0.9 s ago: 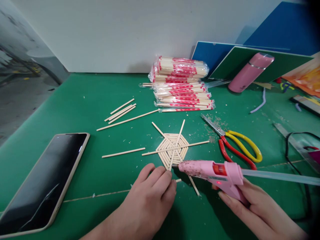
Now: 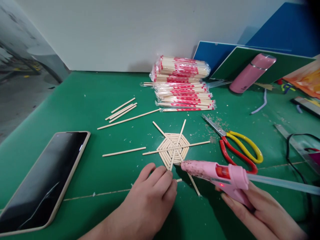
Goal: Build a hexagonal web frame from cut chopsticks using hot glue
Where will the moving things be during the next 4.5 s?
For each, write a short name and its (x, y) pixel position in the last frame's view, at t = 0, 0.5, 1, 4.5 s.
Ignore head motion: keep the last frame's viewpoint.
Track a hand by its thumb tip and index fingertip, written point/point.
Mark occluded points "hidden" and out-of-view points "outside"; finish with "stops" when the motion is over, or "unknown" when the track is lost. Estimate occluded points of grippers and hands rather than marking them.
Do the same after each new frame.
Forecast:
pink hot glue gun: (226, 177) (230, 177) (236, 180) hidden
short cut chopstick piece: (178, 181) (178, 181) (178, 181) (184, 166)
left hand: (172, 191)/(176, 186) (171, 188)/(176, 186) (171, 188)/(176, 186) (185, 164)/(182, 173)
right hand: (226, 203)/(218, 183) (228, 206)/(221, 186) (235, 206)/(226, 183) unknown

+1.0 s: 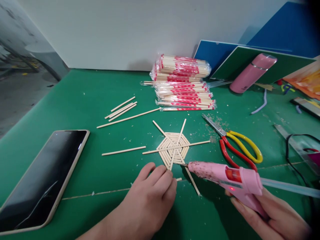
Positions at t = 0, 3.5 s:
short cut chopstick piece: (178, 179) (184, 166)
left hand: (171, 188)/(176, 185) (185, 163)/(182, 172)

